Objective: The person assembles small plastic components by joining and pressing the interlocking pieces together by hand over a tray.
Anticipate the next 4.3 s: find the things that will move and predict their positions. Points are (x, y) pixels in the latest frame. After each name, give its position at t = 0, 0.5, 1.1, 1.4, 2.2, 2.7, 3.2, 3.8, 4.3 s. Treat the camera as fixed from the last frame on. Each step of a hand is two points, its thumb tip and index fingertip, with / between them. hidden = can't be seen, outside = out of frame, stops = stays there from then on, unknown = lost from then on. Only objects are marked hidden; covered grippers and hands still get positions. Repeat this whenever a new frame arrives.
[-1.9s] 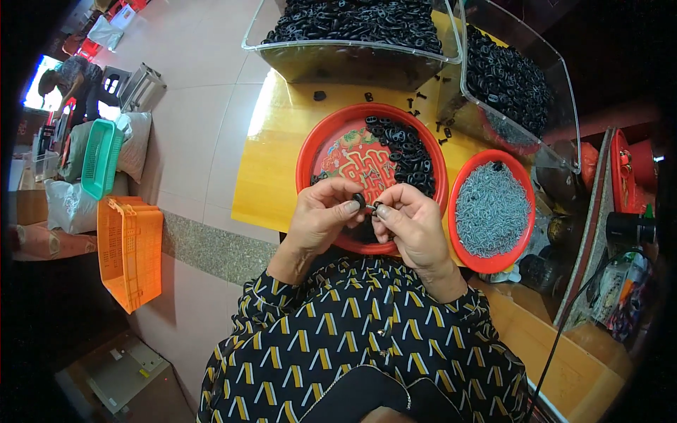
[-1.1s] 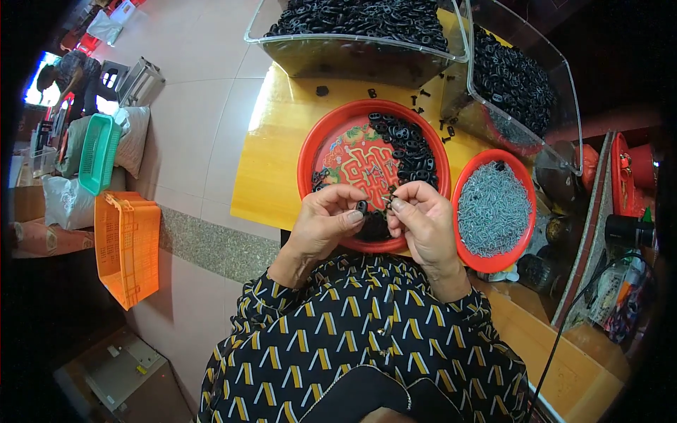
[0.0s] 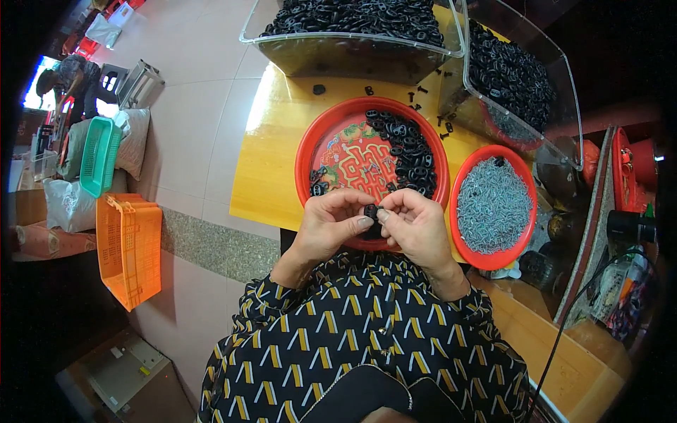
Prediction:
left hand: (369, 222)/(372, 201) (368, 219)/(372, 199) (370, 220)/(375, 204) (370, 216)/(375, 201) (322, 190)/(319, 172) (322, 188)/(320, 171) (357, 163)/(364, 156) (358, 170)/(358, 164) (368, 195)/(367, 194)
right hand: (382, 214)/(382, 211) (381, 211)/(378, 210) (381, 213)/(379, 212) (377, 208)/(376, 207) (418, 168)/(412, 161) (374, 216)/(370, 211) (375, 218)/(372, 213) (382, 190)/(378, 184) (376, 194)/(373, 189)

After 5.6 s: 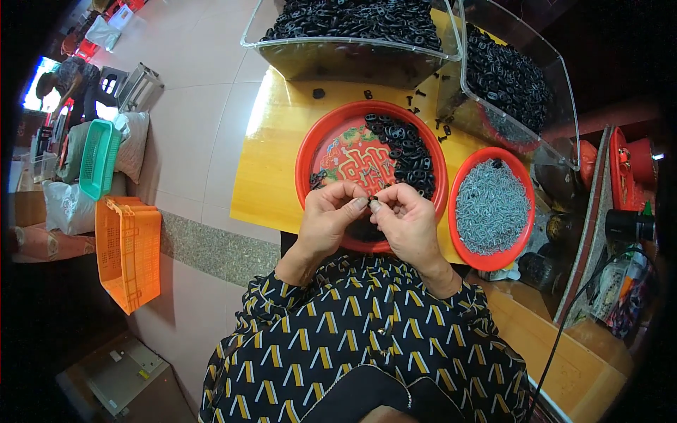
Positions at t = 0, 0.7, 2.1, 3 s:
small black plastic plunger: (373, 200) (385, 192) (397, 209) (390, 205)
left hand: (364, 201)/(365, 198) (352, 189)/(357, 177) (355, 217)/(357, 205) (365, 204)/(367, 188)
right hand: (374, 204)/(375, 202) (389, 191)/(385, 188) (403, 207)/(398, 198) (400, 203)/(394, 196)

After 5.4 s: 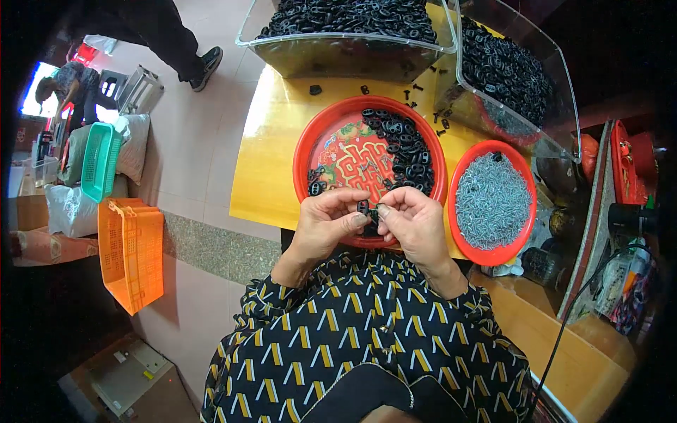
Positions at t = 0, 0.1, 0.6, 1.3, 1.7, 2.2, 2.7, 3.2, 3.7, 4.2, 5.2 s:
black plastic buckle body: (363, 207) (364, 208) (368, 211) (369, 213) (369, 209) (378, 207) hidden hidden hidden hidden hidden
left hand: (364, 218)/(365, 194) (363, 219)/(366, 195) (367, 221)/(371, 198) (368, 221)/(372, 203) (371, 215)/(374, 200) (376, 218)/(383, 194) (355, 213)/(354, 182) (319, 195)/(322, 181) (352, 173)/(356, 163) (340, 180)/(343, 176) (344, 178)/(348, 169)
right hand: (381, 208)/(381, 205) (381, 208)/(381, 205) (377, 210)/(377, 206) (379, 213)/(377, 207) (379, 210)/(379, 204) (389, 206)/(385, 201) (415, 184)/(410, 182) (374, 197)/(374, 190) (357, 207)/(356, 198) (390, 210)/(393, 202) (387, 209)/(382, 199)

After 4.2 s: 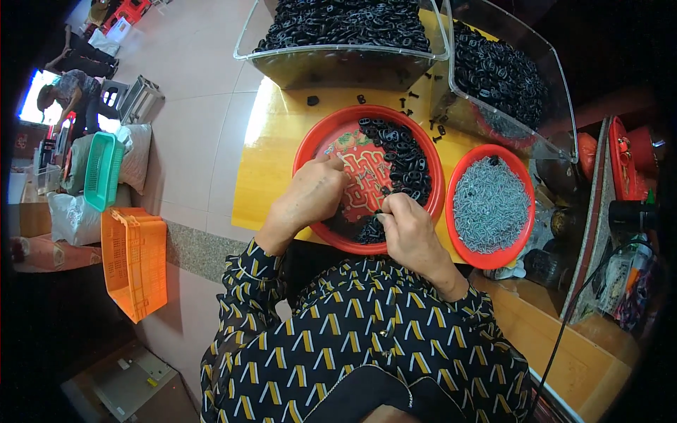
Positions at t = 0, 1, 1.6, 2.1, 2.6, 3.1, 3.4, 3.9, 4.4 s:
small black plastic plunger: (379, 213) hidden (381, 209) (378, 212) (375, 213) (378, 208) (381, 204) (380, 211) (397, 201)
left hand: (339, 189)/(342, 185) (343, 187)/(346, 178) (360, 204)/(362, 199) (364, 208)/(365, 205) (368, 212)/(369, 213) (372, 208)/(375, 209) (374, 208)/(378, 199) (375, 212)/(379, 214) (325, 202)/(328, 191)
right hand: (388, 217)/(391, 209) (384, 216)/(380, 206) (381, 212)/(380, 199) (379, 216)/(380, 205) (379, 216)/(380, 208) (380, 211)/(380, 207) (385, 205)/(385, 199) (383, 213)/(383, 209) (401, 202)/(400, 198)

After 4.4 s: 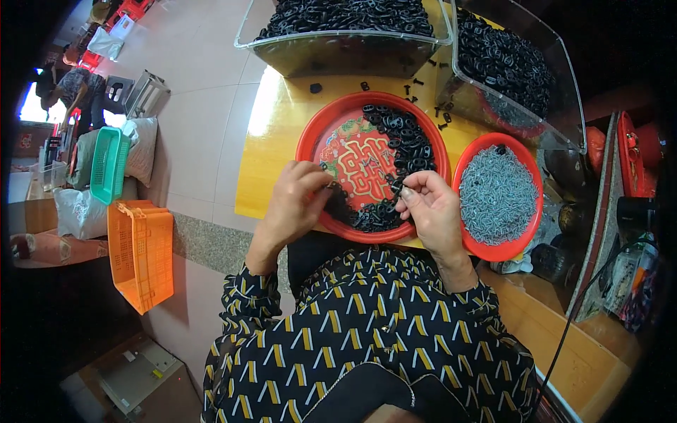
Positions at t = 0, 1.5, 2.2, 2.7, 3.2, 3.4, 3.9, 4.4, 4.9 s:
small black plastic plunger: (401, 189) (383, 206) (387, 197) (382, 199) (381, 202) (380, 203) hidden hidden hidden
left hand: (328, 189)/(330, 178) (362, 199)/(362, 188) (365, 202)/(368, 180) (363, 207)/(365, 185) (370, 214)/(370, 191) (373, 215)/(375, 194) (372, 212)/(376, 196) (370, 206)/(374, 193) (366, 204)/(368, 186)
right hand: (405, 190)/(404, 186) (389, 204)/(384, 199) (394, 193)/(390, 191) (385, 199)/(386, 198) (384, 202)/(386, 200) (383, 202)/(384, 201) (384, 203)/(381, 200) (375, 197)/(377, 201) (388, 190)/(378, 195)

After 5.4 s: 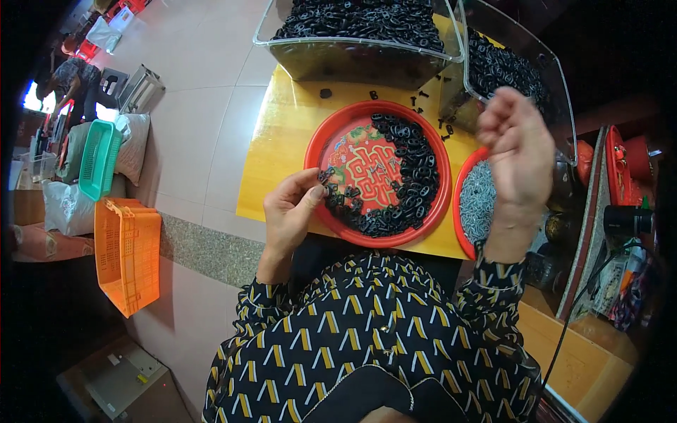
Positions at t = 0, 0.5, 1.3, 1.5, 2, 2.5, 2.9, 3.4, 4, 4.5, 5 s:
small black plastic plunger: hidden hidden (401, 212) (411, 211) (409, 214) (406, 194) (391, 204) (394, 204) (391, 206) (392, 211) (399, 199)
left hand: (320, 190)/(317, 170) (317, 189)/(314, 172) (372, 177)/(375, 173) (383, 189)/(389, 182) (384, 184)/(389, 172) (385, 204)/(384, 201) (385, 207)/(384, 203) (378, 201)/(379, 196) (381, 206)/(382, 201) (387, 210)/(385, 212) (394, 201)/(395, 198)
right hand: (522, 104)/(503, 96) (349, 196)/(352, 188) (408, 216)/(406, 208) (415, 215)/(412, 206) (414, 216)/(411, 211) (412, 193)/(405, 192) (393, 208)/(392, 203) (396, 208)/(394, 204) (393, 211)/(393, 206) (393, 216)/(394, 212) (401, 204)/(402, 202)

